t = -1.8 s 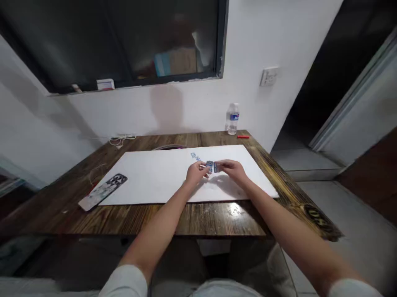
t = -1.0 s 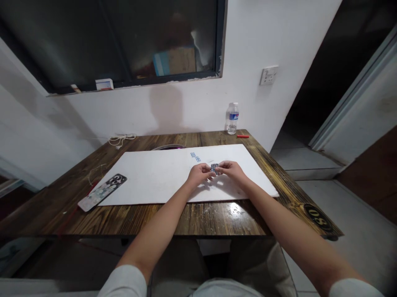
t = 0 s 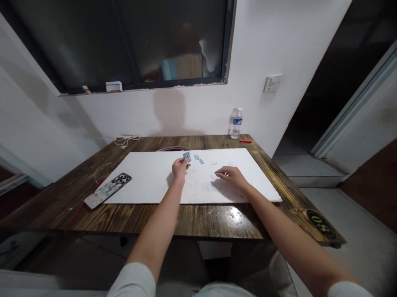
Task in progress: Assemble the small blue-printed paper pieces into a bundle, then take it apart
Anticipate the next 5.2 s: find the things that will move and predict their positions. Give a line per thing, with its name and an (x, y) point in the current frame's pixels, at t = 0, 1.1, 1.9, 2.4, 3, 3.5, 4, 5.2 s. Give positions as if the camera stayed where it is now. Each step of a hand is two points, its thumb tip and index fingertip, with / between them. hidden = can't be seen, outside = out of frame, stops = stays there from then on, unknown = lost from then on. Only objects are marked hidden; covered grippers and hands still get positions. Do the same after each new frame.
bundle of blue-printed paper pieces: (187, 157) (184, 157) (186, 158) (187, 158) (190, 159) (195, 158) (188, 157) (185, 158)
small blue-printed paper piece: (201, 161) (202, 162) (205, 166) (208, 167) (198, 160) hidden hidden hidden
small blue-printed paper piece: (197, 157) (197, 157) (197, 157) (197, 157) (197, 157) (197, 157) (197, 157) (201, 165)
left hand: (189, 158)/(186, 160) (187, 158)/(185, 160) (189, 158)/(185, 161) (189, 159)/(186, 161) (191, 160)/(189, 162) (196, 161)/(193, 162) (189, 158)/(188, 159) (188, 157)/(185, 160)
right hand: (217, 174)/(215, 175) (204, 165)/(201, 162) (209, 171)/(207, 168) (211, 169)/(212, 166) (193, 159)/(197, 159) (193, 158)/(199, 157) (194, 153)/(197, 156) (204, 169)/(199, 167)

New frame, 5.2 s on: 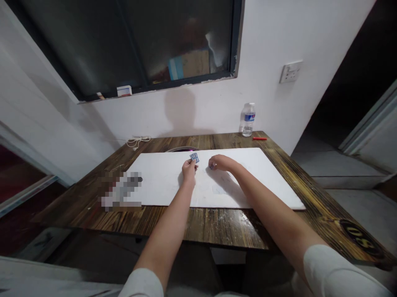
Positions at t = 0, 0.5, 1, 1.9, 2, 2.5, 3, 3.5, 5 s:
bundle of blue-printed paper pieces: (194, 158) (196, 157) (197, 155) (203, 157) (204, 157) (206, 156) (202, 156) (200, 156) (204, 158)
small blue-printed paper piece: (211, 165) (208, 157) (200, 156) hidden hidden hidden hidden hidden hidden
left hand: (197, 157)/(194, 160) (198, 158)/(196, 161) (200, 157)/(197, 160) (203, 159)/(202, 158) (204, 159)/(203, 157) (206, 158)/(205, 159) (203, 158)/(201, 160) (201, 158)/(199, 159) (205, 160)/(203, 161)
right hand: (215, 169)/(209, 167) (211, 157)/(207, 159) (204, 159)/(201, 160) (204, 155)/(206, 156) (205, 155)/(208, 157) (206, 154)/(208, 156) (232, 163)/(228, 159) (229, 165)/(227, 165) (240, 162)/(238, 158)

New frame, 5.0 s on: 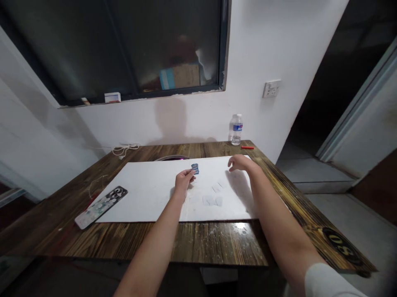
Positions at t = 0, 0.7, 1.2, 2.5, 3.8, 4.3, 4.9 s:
small blue-printed paper piece: hidden (233, 173) (232, 173) (216, 164) (200, 164) (198, 166) hidden
right hand: (230, 172)/(229, 168) (236, 178)/(232, 173) (236, 179)/(232, 174) (213, 167)/(215, 164) (197, 163)/(198, 165) (194, 167)/(201, 168) (203, 156)/(209, 159)

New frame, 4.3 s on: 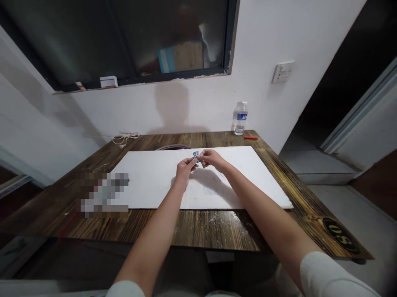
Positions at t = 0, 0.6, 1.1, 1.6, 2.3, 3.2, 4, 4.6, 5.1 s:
small blue-printed paper piece: (238, 182) (238, 182) (238, 182) (235, 180) (234, 177) (232, 176) (233, 177) (234, 176) (231, 174)
right hand: (194, 156)/(202, 158) (205, 145)/(210, 149) (241, 186)/(238, 177) (241, 186)/(233, 180) (236, 182)/(232, 177) (232, 179)/(230, 176) (233, 179)/(231, 176) (235, 179)/(233, 177) (234, 172)/(234, 176)

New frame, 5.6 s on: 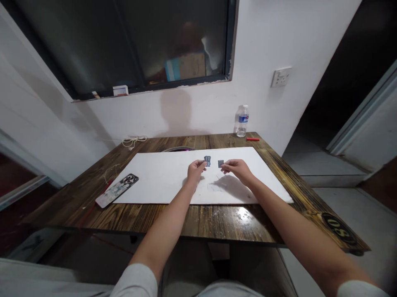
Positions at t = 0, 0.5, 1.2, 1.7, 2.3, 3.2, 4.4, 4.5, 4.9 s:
bundle of blue-printed paper pieces: (207, 161) (213, 163) (219, 166) (209, 161) (210, 162) (211, 163) (220, 165) stops
small blue-printed paper piece: (226, 173) (226, 173) (226, 173) (226, 173) (226, 174) (225, 170) (223, 164) (223, 164) hidden
left hand: (208, 162)/(205, 163) (214, 164)/(211, 166) (221, 169)/(218, 169) (210, 162)/(208, 163) (211, 163)/(209, 164) (212, 164)/(210, 164) (220, 168)/(216, 168) stops
right hand: (221, 165)/(222, 168) (220, 163)/(221, 168) (218, 167)/(222, 171) (230, 175)/(225, 171) (229, 176)/(225, 177) (223, 171)/(224, 173) (219, 168)/(225, 162) (219, 168)/(224, 161) (220, 169)/(225, 169)

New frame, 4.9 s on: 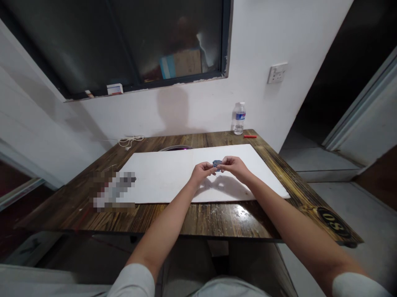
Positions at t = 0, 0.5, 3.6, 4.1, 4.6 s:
bundle of blue-printed paper pieces: (218, 165) (213, 163) (206, 160) stops
left hand: (218, 169)/(214, 169) (215, 165)/(212, 166) (210, 161)/(206, 164) (209, 161)/(207, 163) unknown

